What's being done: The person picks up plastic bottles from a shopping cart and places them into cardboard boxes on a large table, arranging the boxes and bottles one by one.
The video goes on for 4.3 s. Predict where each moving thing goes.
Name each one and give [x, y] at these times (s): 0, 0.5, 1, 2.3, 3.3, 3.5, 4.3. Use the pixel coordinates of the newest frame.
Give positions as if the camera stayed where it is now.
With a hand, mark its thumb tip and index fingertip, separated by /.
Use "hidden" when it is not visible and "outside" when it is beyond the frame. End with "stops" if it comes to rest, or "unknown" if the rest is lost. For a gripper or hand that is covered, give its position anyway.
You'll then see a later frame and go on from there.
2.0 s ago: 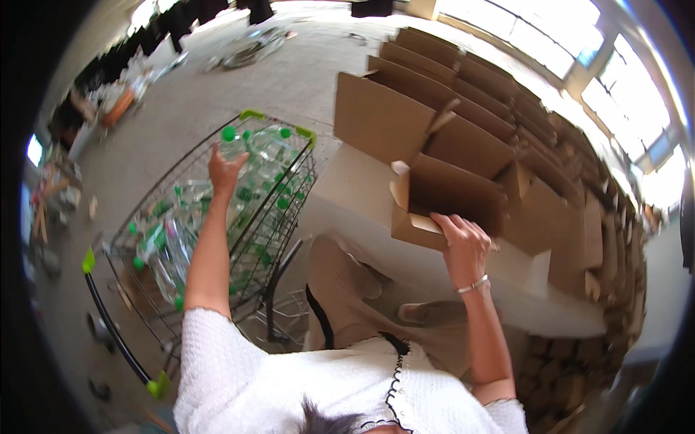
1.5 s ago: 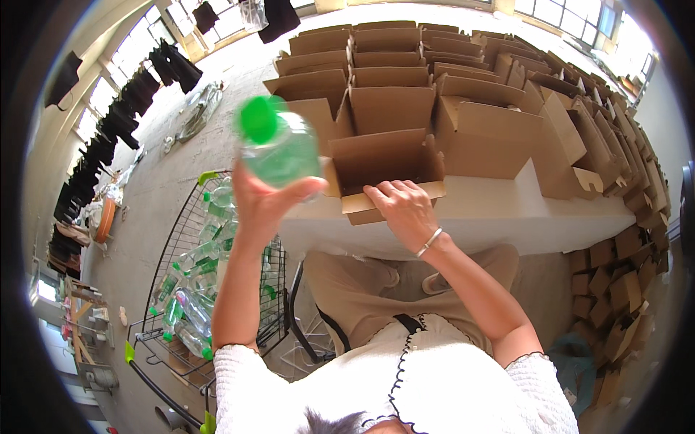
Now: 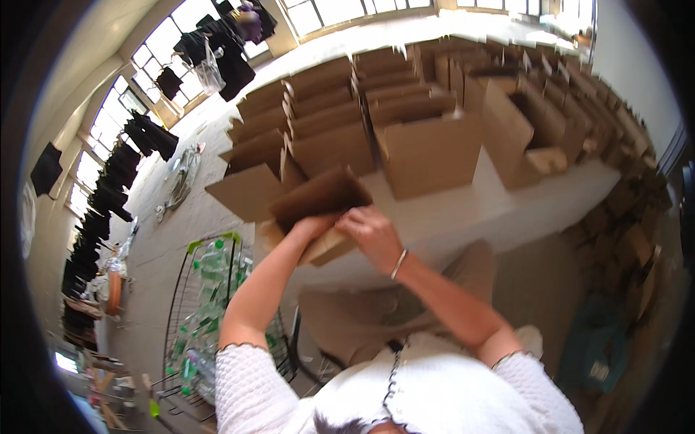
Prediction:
small brown cardboard box: [320, 217] [314, 222] [317, 224] [313, 232] [349, 228] [361, 214] [396, 210]
left hand: [349, 212]/[349, 208] [342, 230]/[343, 218] [336, 220]/[343, 206] [314, 257]/[300, 247] [342, 262]/[325, 242] [365, 247]/[350, 229] [399, 243]/[379, 228]
right hand: [352, 233]/[344, 227] [346, 231]/[337, 228] [354, 231]/[341, 230] [347, 240]/[308, 199] [390, 234]/[370, 190] [410, 223]/[385, 176] [440, 226]/[412, 175]

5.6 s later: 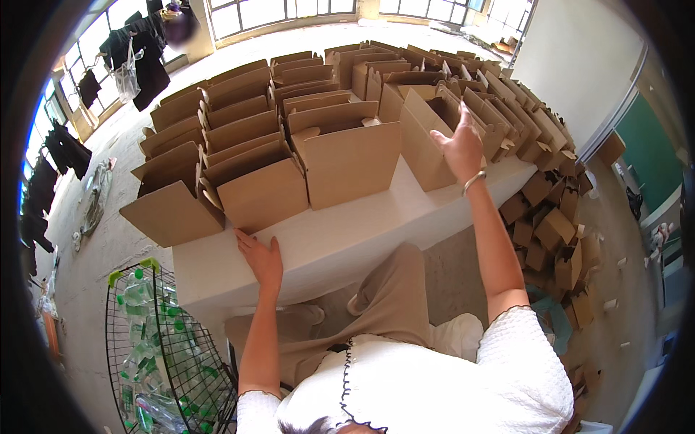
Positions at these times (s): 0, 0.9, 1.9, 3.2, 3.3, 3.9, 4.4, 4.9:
clear plastic bottle with green cap: hidden hidden hidden [137, 339] [137, 339] [139, 332] [106, 328] [179, 223]
wide brown cardboard box: [434, 138] [427, 202] [217, 249] [217, 241] [218, 241] [225, 240] [216, 247] [223, 246]
left hand: [272, 239]/[235, 229] [265, 249]/[241, 234] [212, 305]/[172, 301] [134, 360]/[133, 356] [131, 357]/[129, 358] [129, 339]/[135, 336] [105, 336]/[106, 300] [216, 257]/[200, 201]
right hand: [435, 131]/[465, 104] [472, 262]/[476, 253] [264, 271]/[268, 266] [270, 245]/[258, 243] [270, 246]/[258, 243] [273, 249]/[264, 245] [275, 250]/[260, 249] [269, 253]/[257, 250]

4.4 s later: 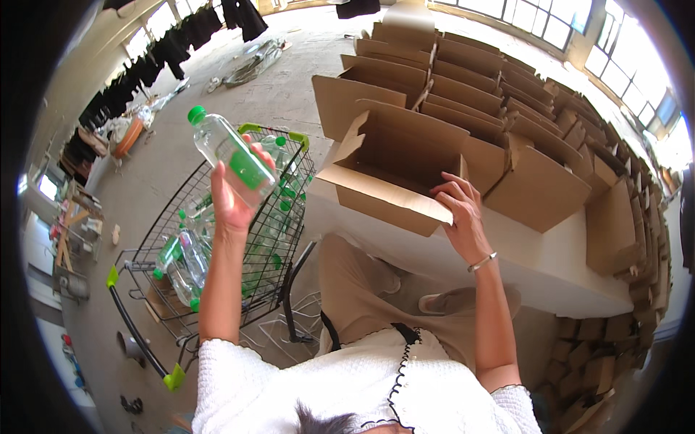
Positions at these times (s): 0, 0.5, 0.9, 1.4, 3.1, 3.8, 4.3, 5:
clear plastic bottle with green cap: [233, 157] [425, 129] [396, 153] [386, 187] hidden hidden hidden hidden
wide brown cardboard box: [396, 171] [405, 176] [398, 170] [389, 178] [414, 168] [403, 170] [397, 168] [437, 196]
brown cardboard box with tabbed flaps: [614, 228] [614, 228] [614, 228] [614, 228] [613, 229] [627, 231] [564, 76] [304, 85]
left hand: [220, 164]/[247, 136] [433, 183]/[439, 126] [368, 172]/[387, 138] [362, 194]/[382, 177] [415, 212]/[403, 189] [415, 219]/[407, 188] [411, 234]/[419, 184] [451, 227]/[457, 219]
right hand: [446, 213]/[437, 202] [438, 212]/[432, 201] [435, 210]/[429, 205] [427, 216]/[423, 210] [611, 230]/[625, 234] [630, 260]/[633, 257] [607, 122]/[605, 110] [331, 109]/[339, 91]

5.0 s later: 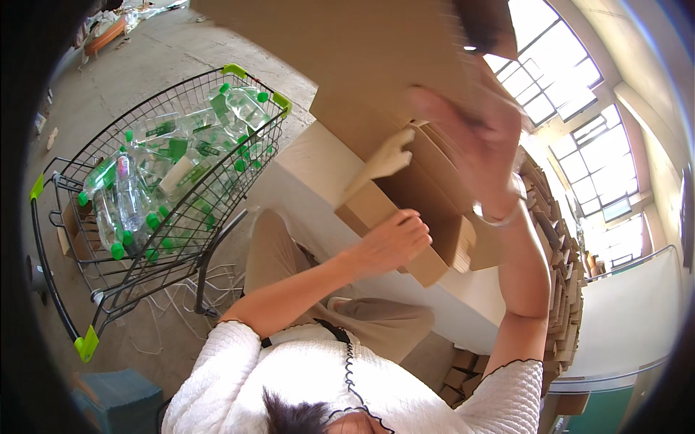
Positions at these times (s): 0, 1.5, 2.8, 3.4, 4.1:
wide brown cardboard box: [410, 212] [441, 235] [526, 299] [510, 286] [517, 284]
brown cardboard box with tabbed flaps: [369, 60] [334, 130] stops
left hand: [413, 243]/[422, 238] [365, 283]/[367, 263] [400, 318]/[404, 308] [366, 305]/[369, 294] [359, 301]/[364, 290]
right hand: [415, 104]/[427, 92] [427, 273]/[432, 272] [520, 330]/[525, 329] [513, 316]/[519, 307] [512, 297]/[515, 290]

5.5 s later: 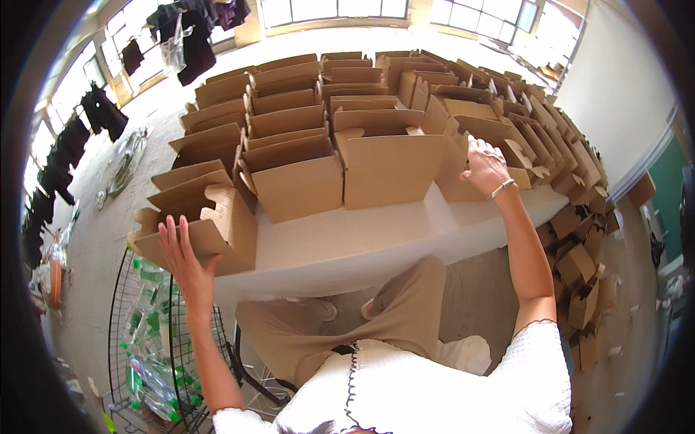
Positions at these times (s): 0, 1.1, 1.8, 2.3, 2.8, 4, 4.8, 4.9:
brown cardboard box: [462, 112] [449, 110] [457, 117] [457, 115] [454, 118] [431, 105] stops
narrow brown cardboard box: [432, 89] [432, 89] [432, 89] [432, 89] [432, 89] [432, 89] [408, 82] [407, 81]
left hand: [214, 257]/[182, 219] [315, 249]/[314, 229] stops
right hand: [464, 175]/[471, 139] [462, 115]/[457, 92] [470, 124]/[467, 120] [472, 121]/[470, 118] [465, 127]/[460, 126] [446, 114]/[437, 111] [423, 93]/[427, 92] [421, 82]/[424, 82]

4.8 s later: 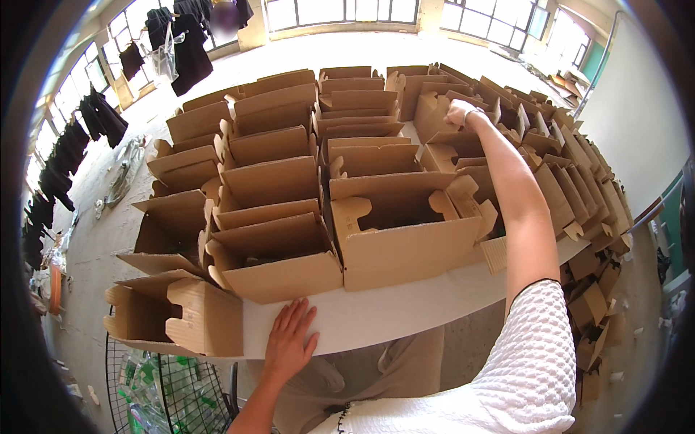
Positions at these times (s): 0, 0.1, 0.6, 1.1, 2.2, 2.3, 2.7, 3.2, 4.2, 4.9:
brown cardboard box with tabbed flaps: [176, 315] [176, 315] [176, 315] [176, 315] [172, 326] [157, 309] [118, 255] [411, 362] [533, 259] [461, 418]
narrow brown cardboard box: [438, 114] [438, 115] [257, 352] [326, 429] [308, 417] [307, 418] [284, 424] [223, 393] [219, 323] [219, 323]
right hand: [452, 123]/[456, 121] [451, 111]/[454, 110] [454, 198]/[444, 172] outside [168, 331]/[171, 302] [148, 305]/[151, 267] [96, 208]/[102, 184] [493, 366]/[502, 358] [572, 270]/[577, 240] [317, 380]/[303, 349]

